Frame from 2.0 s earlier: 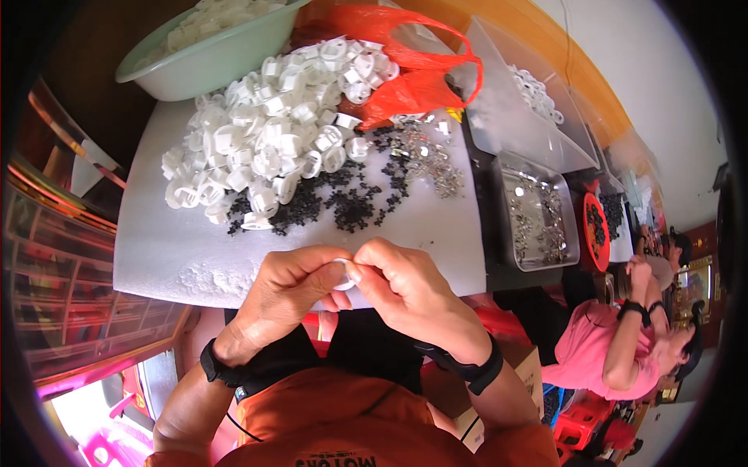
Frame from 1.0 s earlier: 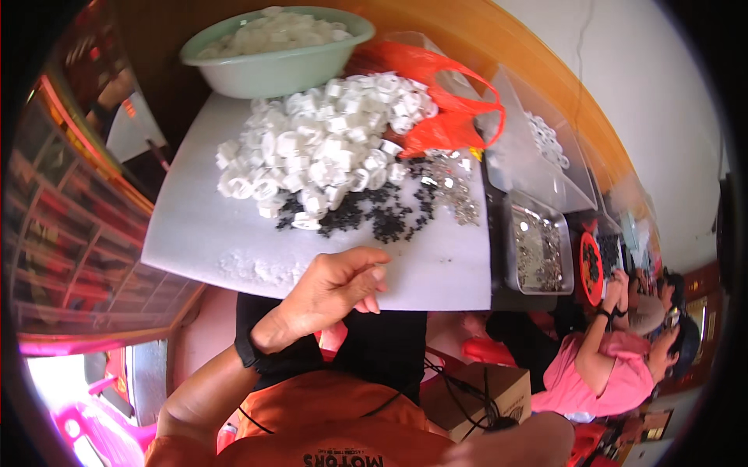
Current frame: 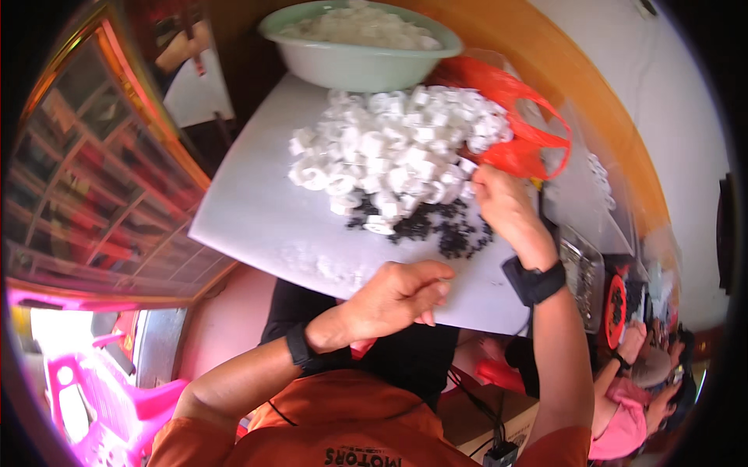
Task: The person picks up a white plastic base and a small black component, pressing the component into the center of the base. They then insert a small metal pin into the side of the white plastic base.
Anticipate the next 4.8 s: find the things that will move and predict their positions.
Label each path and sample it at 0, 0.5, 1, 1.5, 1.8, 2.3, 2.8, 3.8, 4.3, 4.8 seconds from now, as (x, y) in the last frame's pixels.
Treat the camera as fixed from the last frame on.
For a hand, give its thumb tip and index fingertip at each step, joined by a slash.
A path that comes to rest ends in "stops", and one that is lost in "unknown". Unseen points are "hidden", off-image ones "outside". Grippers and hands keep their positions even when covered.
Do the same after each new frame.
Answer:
white round plastic base: (465, 190) (465, 190) (465, 190) (465, 190) (465, 190) (468, 196) (443, 281) (453, 277) (449, 275) (448, 271)
left hand: (447, 288)/(454, 279) (441, 288)/(449, 277) (440, 287)/(442, 279) (440, 287)/(442, 279) (440, 288)/(445, 281) (443, 290)/(450, 280) (439, 284)/(454, 255) (442, 273)/(449, 266) (441, 276)/(449, 258) (445, 273)/(446, 260)
right hand: (481, 186)/(482, 182) (482, 268)/(482, 266) outside outside (491, 297)/(489, 280) (473, 192)/(486, 193) (449, 270)/(448, 284) (463, 271)/(462, 278) (539, 246)/(537, 243) (533, 253)/(536, 252)

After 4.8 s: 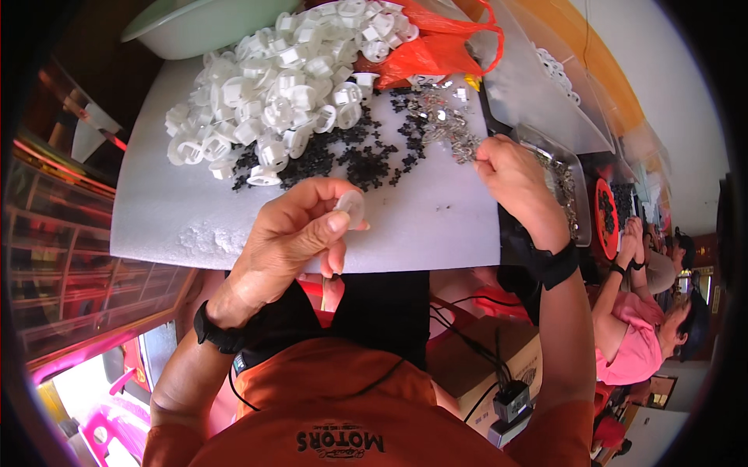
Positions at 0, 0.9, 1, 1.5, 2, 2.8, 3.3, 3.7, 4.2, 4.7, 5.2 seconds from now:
small metal pin: hidden (464, 179) (465, 181) (467, 184) (469, 187) (349, 219) (353, 211) (357, 210) (350, 217) (359, 201) (351, 208)
left hand: (344, 213)/(356, 195) (336, 207)/(350, 188) (338, 209)/(350, 187) (336, 209)/(350, 186) (326, 198)/(349, 189) (322, 194)/(355, 204) (329, 198)/(357, 199) (332, 204)/(356, 199) (335, 212)/(355, 201) (336, 202)/(361, 203) (333, 196)/(359, 198)
right hand: (484, 163)/(488, 161) (471, 182)/(483, 188) (470, 181)/(483, 187) (473, 186)/(479, 186) (478, 188)/(481, 187) (368, 224)/(358, 217) (371, 228)/(364, 212) (380, 233)/(368, 210) (371, 220)/(367, 215) (376, 203)/(376, 203) (376, 216)/(368, 216)

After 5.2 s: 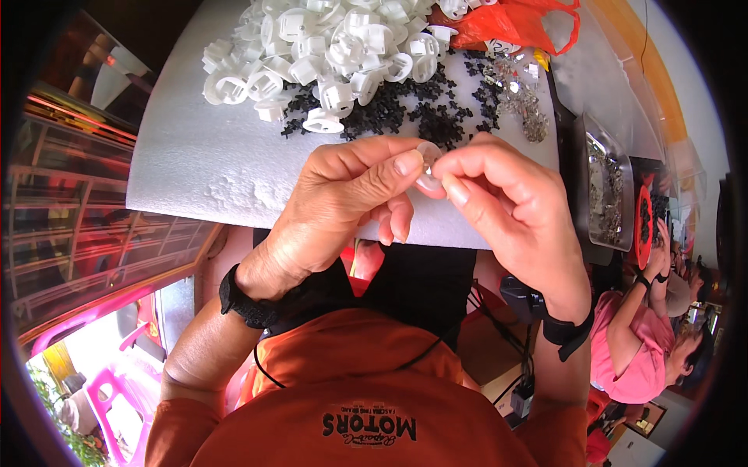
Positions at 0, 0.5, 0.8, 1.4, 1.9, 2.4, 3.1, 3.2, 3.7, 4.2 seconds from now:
white round plastic base: (428, 166) (426, 166) (423, 166) (420, 166) (420, 167) (421, 177) (419, 178) (415, 176) (323, 135) (240, 135)
small black plastic component: hidden hidden hidden hidden hidden hidden hidden hidden (467, 147) (452, 152)
left hand: (414, 153)/(435, 161) (411, 160)/(433, 155) (414, 178)/(425, 156) (418, 186)/(425, 156) (419, 192)/(427, 155) (424, 203)/(430, 161) (418, 200)/(426, 162) (419, 199)/(426, 160) (293, 143)/(329, 115) (197, 146)/(244, 110)
right hand: (456, 184)/(448, 182) (457, 201)/(447, 179) (441, 192)/(448, 181) (437, 187)/(443, 173) (435, 190)/(442, 179) (435, 193)/(441, 184) (434, 193)/(437, 190) (434, 188)/(435, 186) (486, 158)/(476, 145) (469, 156)/(465, 148)

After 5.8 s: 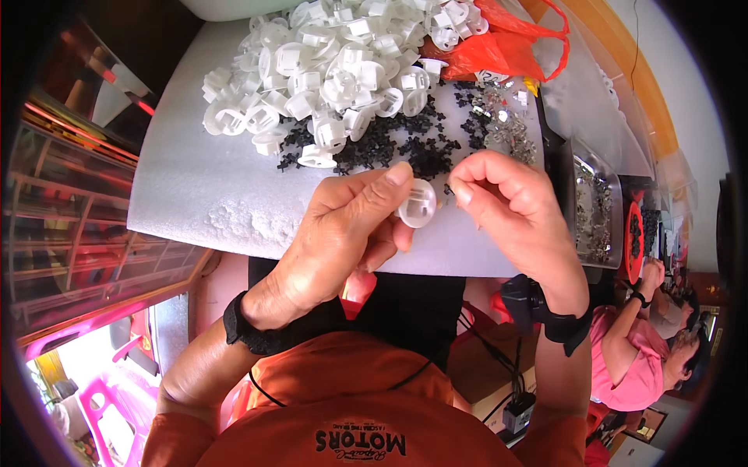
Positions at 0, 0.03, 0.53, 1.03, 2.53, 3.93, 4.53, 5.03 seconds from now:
white round plastic base: (416, 202) (413, 203) (412, 201) (413, 196) (411, 207) (426, 222) (423, 226) (425, 219)
small black plastic component: (448, 188) (447, 188) (416, 179) (413, 185) (412, 194) (423, 214) (421, 218) (425, 212)
left hand: (397, 163)/(414, 212) (396, 162)/(413, 214) (396, 151)/(406, 216) (393, 156)/(407, 209) (406, 162)/(416, 209) (415, 209)/(435, 199) (413, 221)/(434, 216) (416, 217)/(435, 217)
right hand: (460, 190)/(461, 189) (458, 189)/(459, 191) (437, 182)/(438, 180) (436, 184)/(433, 183) (422, 196)/(427, 190) (440, 213)/(451, 230) (437, 220)/(448, 233) (438, 216)/(444, 227)

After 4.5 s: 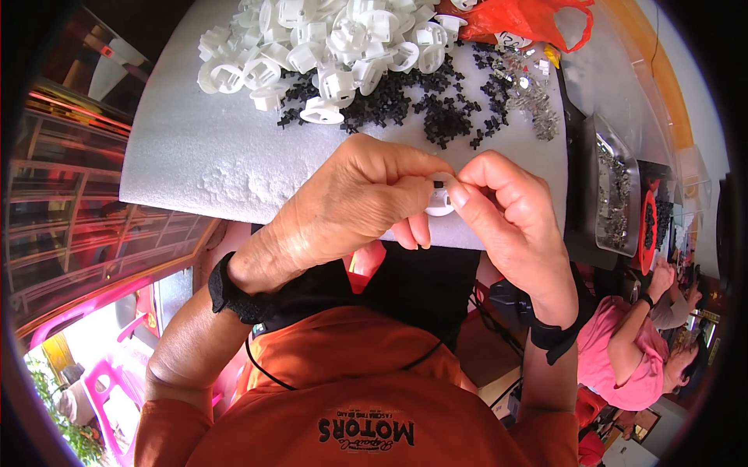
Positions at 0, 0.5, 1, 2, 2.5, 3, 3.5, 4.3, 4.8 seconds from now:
white round plastic base: (450, 23) (450, 23) (450, 23) (450, 23) (450, 23) (465, 18) (438, 156) (433, 158) (434, 161)
left hand: (430, 186)/(452, 183) (432, 183)/(453, 185) (439, 178)/(449, 186) (430, 175)/(438, 169) (437, 181)/(444, 173) (438, 178)/(447, 172) (402, 127)/(446, 151) (414, 152)/(436, 146) (417, 153)/(439, 148)
right hand: (456, 187)/(468, 203) (458, 183)/(463, 196) (452, 185)/(455, 193) (674, 105)/(668, 97) (507, 45)/(500, 37) (481, 26)/(484, 23) (472, 191)/(450, 158) (555, 154)/(549, 139) (550, 153)/(548, 141)

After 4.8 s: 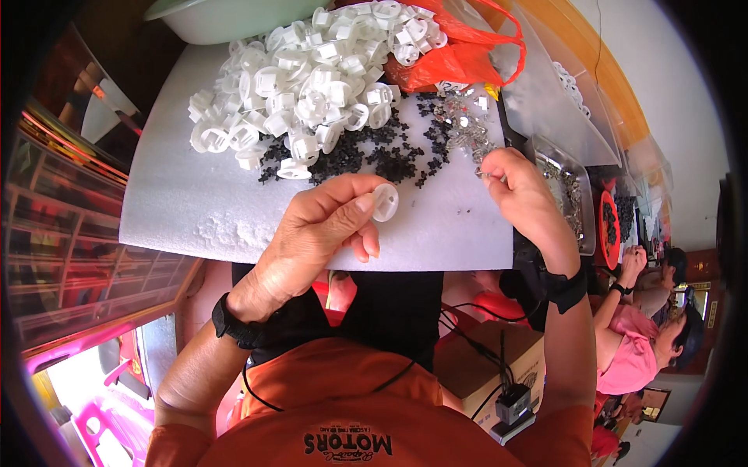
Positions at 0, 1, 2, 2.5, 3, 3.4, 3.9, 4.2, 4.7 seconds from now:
small metal pin: hidden (463, 182) (449, 192) (451, 193) (453, 189) (394, 194) (390, 197) stops
right hand: (491, 178)/(489, 168) (479, 180)/(477, 175) (474, 185)/(470, 180) (461, 190)/(455, 182) (467, 194)/(472, 192) (416, 205)/(425, 202) (401, 209)/(406, 207) (405, 214)/(397, 207) (403, 219)/(398, 207)

